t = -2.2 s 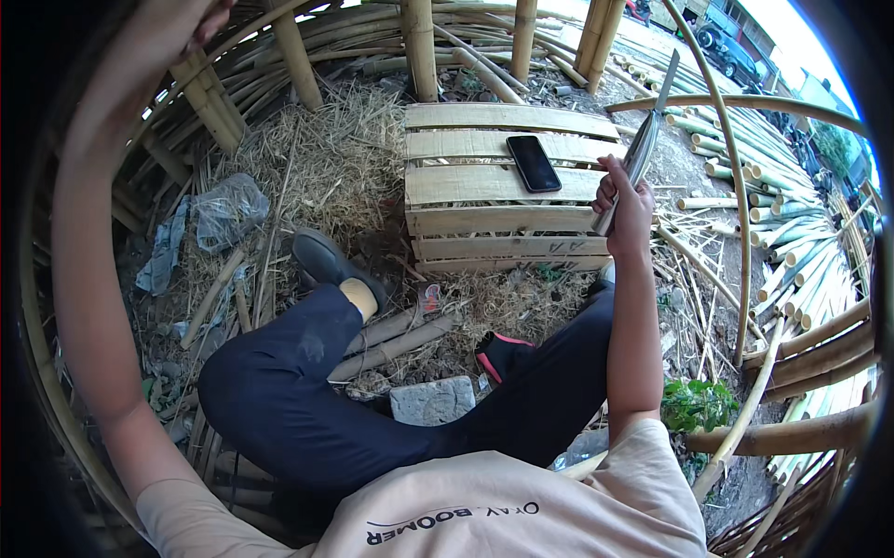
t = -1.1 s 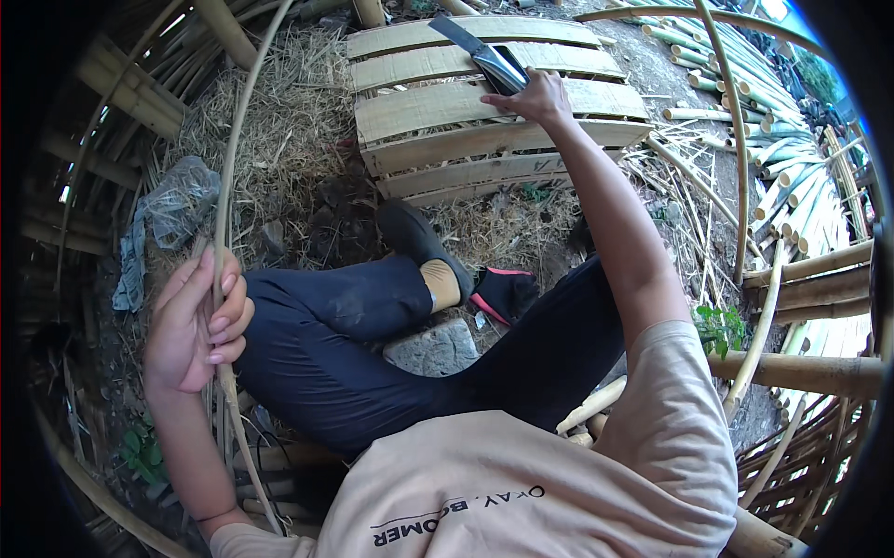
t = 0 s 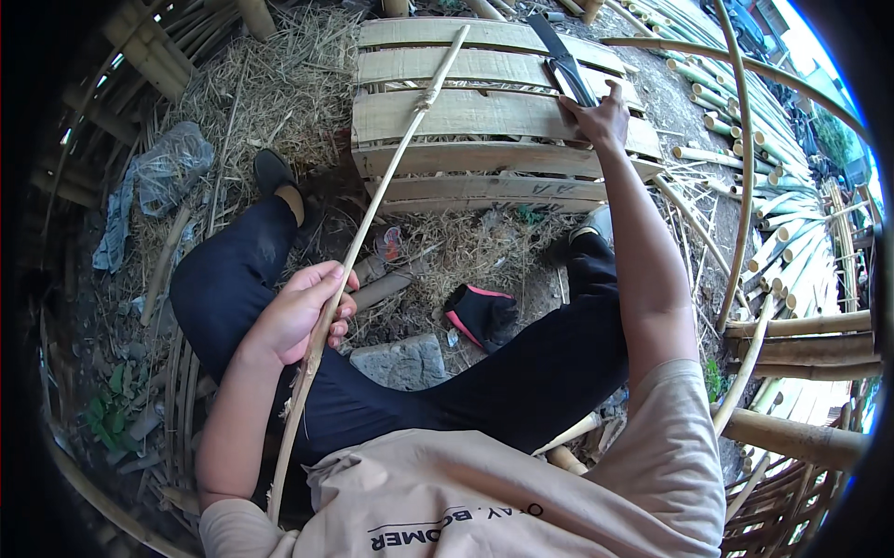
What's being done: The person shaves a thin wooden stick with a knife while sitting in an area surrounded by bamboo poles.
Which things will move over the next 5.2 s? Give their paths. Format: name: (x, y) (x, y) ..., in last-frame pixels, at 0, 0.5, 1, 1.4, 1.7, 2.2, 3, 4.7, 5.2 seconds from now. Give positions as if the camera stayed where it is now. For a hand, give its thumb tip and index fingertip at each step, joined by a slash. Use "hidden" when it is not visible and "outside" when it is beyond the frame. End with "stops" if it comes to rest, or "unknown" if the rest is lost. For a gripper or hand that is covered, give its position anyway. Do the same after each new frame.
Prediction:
thin bamboo stick: (355, 248) (392, 256) (363, 272) (392, 265) (392, 280) (376, 282) (379, 287) stops
metal-handled knife: (564, 64) (557, 55) (456, 129) (458, 154) (487, 177) (453, 209) (430, 218) (439, 204) (432, 202)
left hand: (343, 268)/(353, 289) (387, 263)/(395, 281) (362, 276)/(373, 291) (390, 263)/(403, 273) (394, 276)/(400, 294) (373, 283)/(383, 301) (369, 304)/(377, 325) (371, 311)/(380, 334) (371, 314)/(380, 336)
right hand: (563, 100)/(607, 87) (559, 109)/(577, 118) (493, 178)/(527, 159) (472, 228)/(475, 221) (508, 243)/(529, 217) (480, 244)/(493, 229) (486, 236)/(491, 228) (491, 231)/(492, 224) (489, 221)/(492, 214)

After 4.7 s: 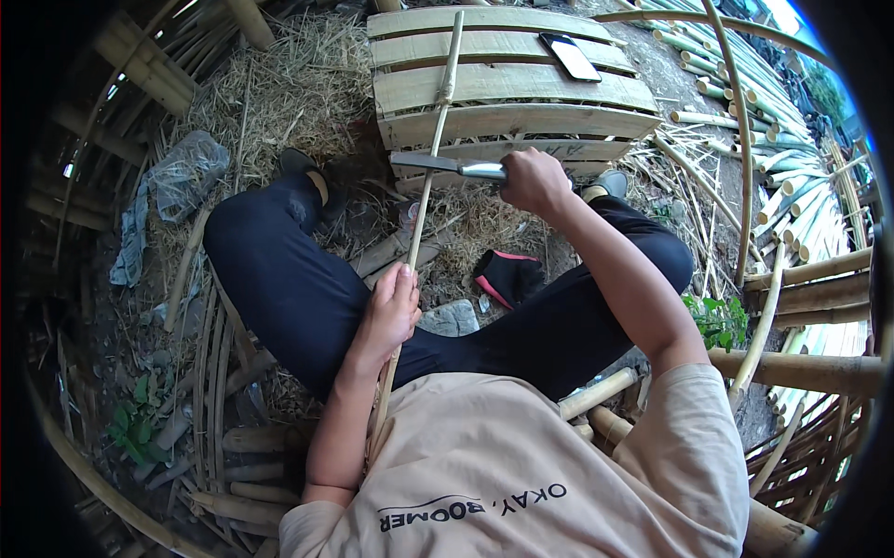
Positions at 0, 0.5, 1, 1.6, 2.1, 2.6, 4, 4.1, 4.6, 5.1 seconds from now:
thin bamboo stick: (415, 248) (414, 246) (413, 249) (417, 255) (420, 255) (423, 255) (421, 244) (420, 249) (410, 229) (408, 245)
metal-handled knife: (460, 167) (452, 167) (454, 168) (478, 128) (487, 128) (477, 133) (473, 151) (474, 148) (489, 133) (456, 165)
right hand: (511, 187)/(511, 181) (508, 178)/(509, 172) (511, 163)/(510, 155) (532, 147)/(532, 144) (543, 145)/(543, 141) (533, 148)/(531, 143) (510, 175)/(521, 165) (509, 174)/(520, 163) (516, 160)/(522, 148) (500, 180)/(505, 175)

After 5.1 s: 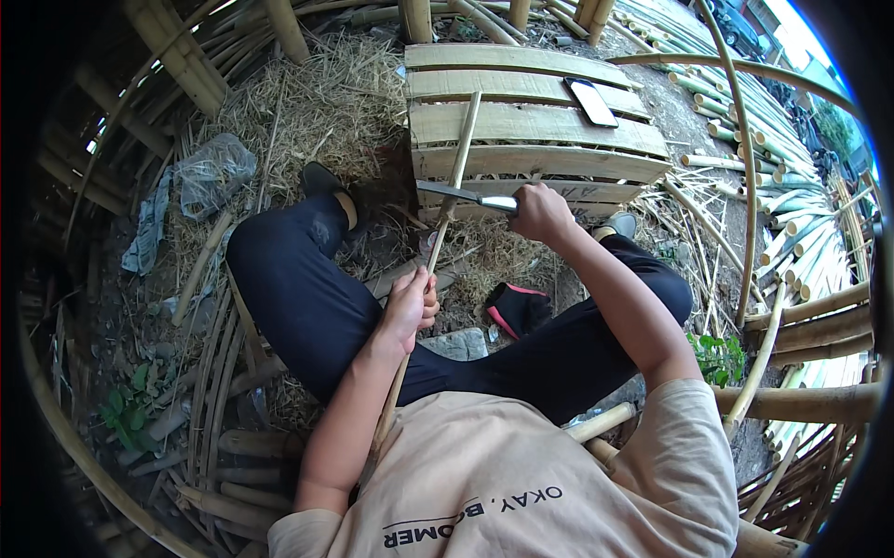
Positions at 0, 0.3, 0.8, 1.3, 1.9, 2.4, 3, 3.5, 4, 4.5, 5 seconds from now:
thin bamboo stick: (429, 269) (433, 267) (439, 272) (439, 274) (437, 271) (439, 278) (438, 279) (428, 271) (444, 273) (433, 281) (446, 287)
metal-handled knife: (478, 198) (489, 169) (487, 172) (489, 171) (488, 180) (494, 170) (473, 197) (477, 195) (478, 199) (469, 220) (486, 206)
left hand: (423, 265)/(431, 285) (424, 268)/(430, 290) (430, 275)/(432, 297) (431, 284)/(431, 303) (429, 283)/(428, 303) (430, 286)/(429, 305) (429, 285)/(434, 305) (435, 260)/(442, 272) (446, 248)/(447, 271) (428, 274)/(428, 301) (449, 274)/(446, 304)
right hand: (517, 216)/(522, 212) (531, 190)/(531, 187) (526, 196)/(529, 193) (531, 194)/(532, 189) (530, 205)/(531, 199) (536, 195)/(535, 190) (527, 212)/(527, 203) (500, 218)/(516, 207) (514, 214)/(525, 203) (506, 236)/(511, 230) (519, 225)/(521, 218)

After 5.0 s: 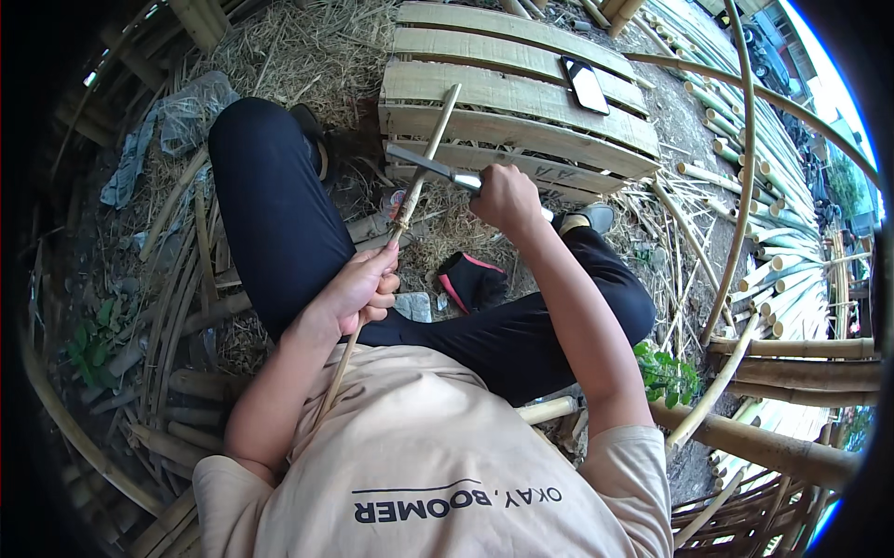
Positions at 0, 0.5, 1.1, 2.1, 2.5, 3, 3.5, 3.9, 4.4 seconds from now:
metal-handled knife: (451, 174) (467, 181) (478, 131) (465, 169) (467, 168) (467, 155) (475, 147) (487, 129) (459, 160)
left hand: (394, 238)/(384, 268) (388, 250)/(377, 278) (376, 258)/(362, 282) (381, 270)/(373, 299) (385, 264)/(376, 294) (378, 265)/(369, 294) stops
right hand: (481, 199)/(486, 192) (495, 197)/(499, 191) (501, 157)/(508, 151) (495, 180)/(495, 173) (492, 179)/(496, 172) (492, 177)/(495, 171) (498, 174)/(502, 167) (508, 158)/(512, 153) (494, 175)/(497, 168)

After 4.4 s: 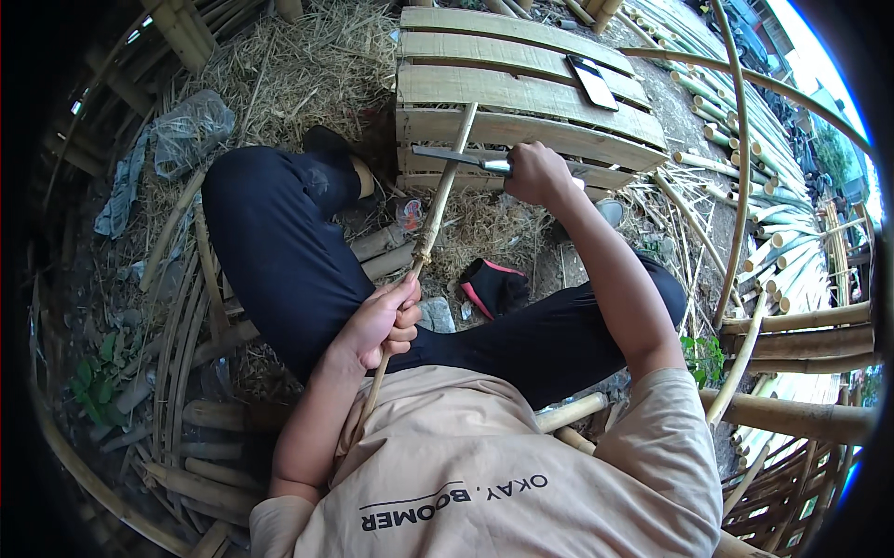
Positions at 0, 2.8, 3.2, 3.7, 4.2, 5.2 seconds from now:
thin bamboo stick: (418, 265) hidden (410, 254) (432, 261) (438, 271) (439, 277)
metal-handled knife: (479, 162) (525, 99) (530, 112) (510, 142) (519, 128) (516, 122)
right hand: (517, 175)/(518, 168) (519, 125)/(539, 127) (527, 135)/(543, 134) (525, 161)/(529, 156) (534, 155)/(537, 147) (533, 149)/(541, 145)

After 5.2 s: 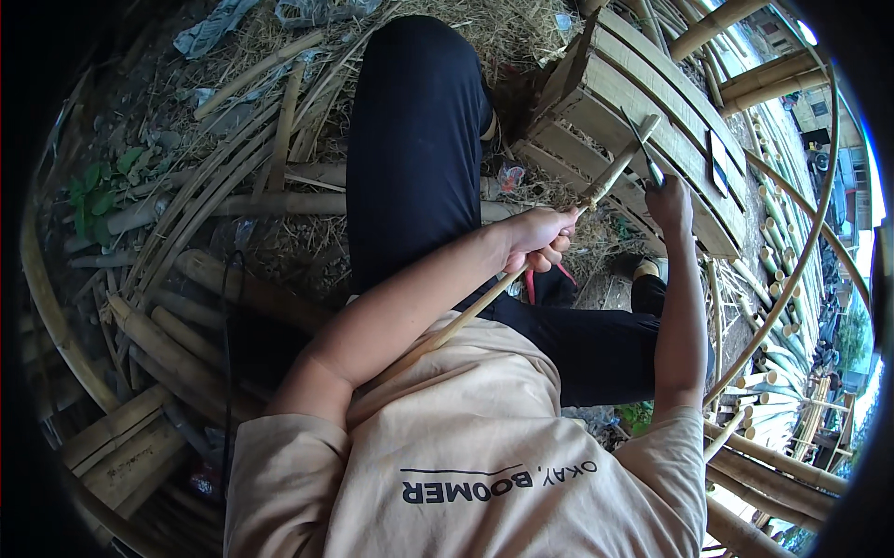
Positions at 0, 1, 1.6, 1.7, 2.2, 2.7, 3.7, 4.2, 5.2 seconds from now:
thin bamboo stick: (538, 248) (547, 246) (538, 243) (540, 240) (542, 235) (541, 230) stops
metal-handled knife: (647, 156) (664, 155) (646, 168) (626, 186) (623, 181) (628, 165) (616, 171) (622, 174) (647, 155)
left hand: (575, 209)/(565, 233) (571, 214)/(556, 234) (569, 205)/(557, 226) (570, 208)/(556, 229) (567, 205)/(552, 221) (562, 205)/(549, 223) (566, 214)/(546, 214) (570, 210)/(548, 221) (569, 212)/(545, 225)
right hand: (650, 186)/(655, 187) (657, 184)/(660, 180) (655, 202)/(657, 198) (642, 215)/(641, 207) (643, 212)/(644, 206) (640, 200)/(641, 196) (625, 199)/(637, 200) (632, 203)/(639, 208) (666, 186)/(664, 186)

